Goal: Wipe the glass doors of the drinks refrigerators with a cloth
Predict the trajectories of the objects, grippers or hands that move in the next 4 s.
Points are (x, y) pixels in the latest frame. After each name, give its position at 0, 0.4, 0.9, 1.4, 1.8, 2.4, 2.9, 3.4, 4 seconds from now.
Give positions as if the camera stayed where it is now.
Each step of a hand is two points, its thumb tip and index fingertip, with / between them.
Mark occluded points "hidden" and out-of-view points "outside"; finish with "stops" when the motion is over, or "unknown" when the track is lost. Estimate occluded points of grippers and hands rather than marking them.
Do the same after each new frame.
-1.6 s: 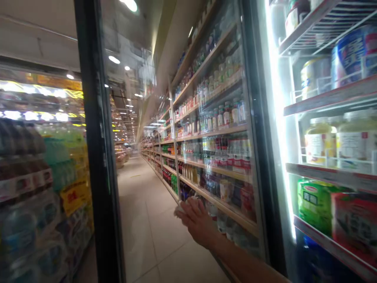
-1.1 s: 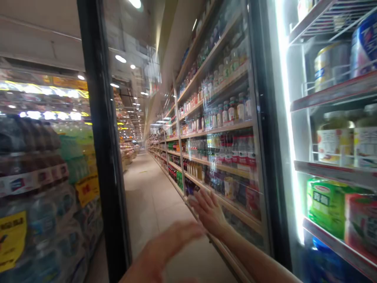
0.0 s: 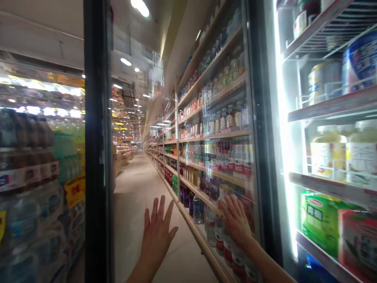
small white cloth: (226, 203) (238, 198) (237, 192) (215, 187) (200, 185) (179, 200) (195, 181) (166, 186) (170, 187)
left hand: (170, 220)/(173, 201) (172, 220)/(172, 202) (172, 220)/(173, 202) (170, 222)/(173, 203) (158, 217)/(151, 198) (157, 217)/(150, 199) (151, 223)/(147, 204) (141, 228)/(140, 210) (174, 198)/(180, 187)
right hand: (227, 206)/(219, 194) (241, 200)/(237, 186) (230, 200)/(230, 186) (211, 198)/(210, 184) (198, 197)/(196, 182) (188, 204)/(178, 193) (189, 192)/(184, 179) (169, 198)/(158, 183) (194, 188)/(188, 177)

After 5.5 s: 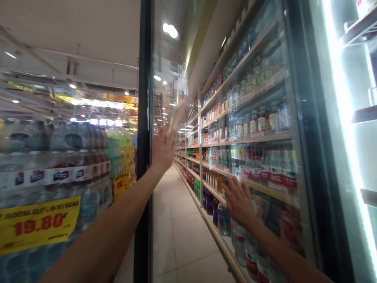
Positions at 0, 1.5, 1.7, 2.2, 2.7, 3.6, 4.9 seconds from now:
small white cloth: (169, 139) (236, 159) (228, 131) (267, 152) (276, 206) (227, 209) (179, 195)
left hand: (178, 149)/(180, 138) (233, 159)/(241, 151) (235, 142)/(239, 132) (274, 167)/(280, 159) (277, 207)/(285, 203) (228, 221)/(239, 217) (175, 204)/(186, 196)
right hand: (227, 197)/(221, 185) (268, 197)/(265, 180) (282, 196)/(281, 179) (311, 209)/(309, 190) (307, 216)/(304, 197) (265, 212)/(260, 194) (217, 206)/(209, 193)

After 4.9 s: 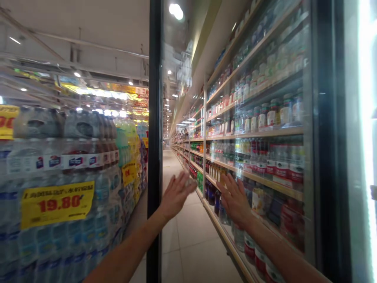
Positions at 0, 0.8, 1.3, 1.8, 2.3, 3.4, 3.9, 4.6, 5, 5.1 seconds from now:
small white cloth: (187, 184) (191, 173) (194, 171) (182, 147) (199, 162) (211, 151) (190, 196) (201, 214) (224, 206) (225, 188)
left hand: (184, 192)/(194, 186) (187, 177)/(197, 172) (191, 173)/(202, 168) (189, 159)/(194, 148) (193, 164)/(203, 157) (204, 152)/(214, 145) (185, 189)/(198, 186) (197, 214)/(209, 212) (221, 206)/(232, 204) (222, 196)/(233, 193)
right hand: (224, 195)/(216, 184) (223, 191)/(216, 179) (229, 191)/(221, 179) (235, 189)/(229, 175) (237, 189)/(232, 175) (241, 189)/(237, 174) (237, 190)/(231, 175) (236, 204)/(227, 190) (250, 204)/(243, 189) (254, 203)/(247, 189)

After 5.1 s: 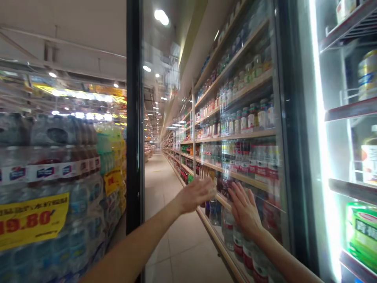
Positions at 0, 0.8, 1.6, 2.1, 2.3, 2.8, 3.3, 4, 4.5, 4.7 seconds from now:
small white cloth: (207, 189) (218, 167) (213, 166) (239, 157) (224, 162) (243, 165) (255, 174) (224, 191) (220, 205) (265, 201)
left hand: (204, 197)/(215, 194) (218, 179)/(228, 175) (211, 178)/(208, 159) (193, 181)/(191, 165) (192, 180)/(191, 165) (193, 181)/(192, 167) (194, 186)/(193, 171) (195, 198)/(195, 184) (194, 210)/(195, 195) (194, 212)/(195, 197)
right hand: (235, 202)/(228, 188) (248, 197)/(245, 182) (213, 177)/(208, 165) (241, 167)/(242, 154) (230, 171)/(223, 161) (245, 176)/(240, 164) (249, 182)/(247, 170) (233, 200)/(224, 190) (231, 213)/(220, 203) (255, 210)/(253, 195)

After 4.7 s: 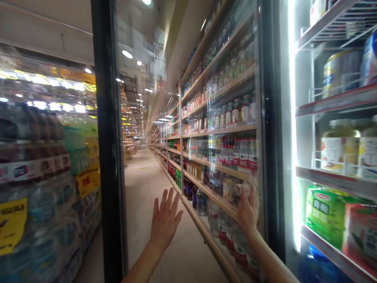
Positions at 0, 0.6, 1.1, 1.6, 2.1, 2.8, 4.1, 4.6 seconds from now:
small white cloth: (244, 191) (226, 199) (224, 200) (238, 188) (220, 179) (243, 157) (230, 140) (236, 127)
left hand: (178, 208)/(179, 193) (181, 212)/(179, 196) (181, 213)/(179, 197) (178, 213)/(179, 198) (174, 193)/(169, 178) (174, 183)/(169, 169) (171, 172)/(168, 157) (163, 163)/(161, 149)
right hand: (236, 200)/(234, 187) (225, 214)/(220, 201) (226, 216)/(219, 204) (236, 197)/(234, 184) (228, 185)/(222, 173) (238, 165)/(241, 151) (231, 150)/(232, 138) (233, 135)/(234, 126)

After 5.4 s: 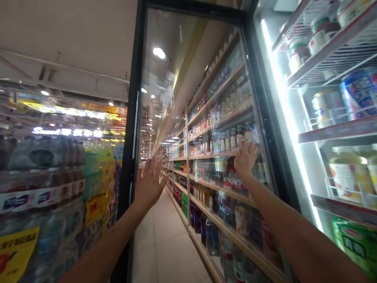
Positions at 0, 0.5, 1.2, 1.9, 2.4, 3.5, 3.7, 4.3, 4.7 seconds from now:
small white cloth: (245, 145) (217, 141) (168, 146) (144, 187) (178, 157) (211, 178) (228, 167) (254, 179) (258, 184)
left hand: (167, 175)/(161, 161) (163, 180)/(160, 165) (137, 181)/(129, 164) (132, 189)/(125, 170) (152, 189)/(149, 170) (186, 197)/(182, 179) (193, 200)/(191, 182) (210, 209)/(207, 191) (212, 218)/(209, 197)
right hand: (234, 153)/(235, 140) (213, 150)/(211, 138) (167, 159)/(160, 150) (155, 187)/(142, 183) (181, 170)/(172, 162) (219, 183)/(207, 177) (232, 180)/(223, 170) (256, 190)/(248, 179) (258, 198)/(255, 185)

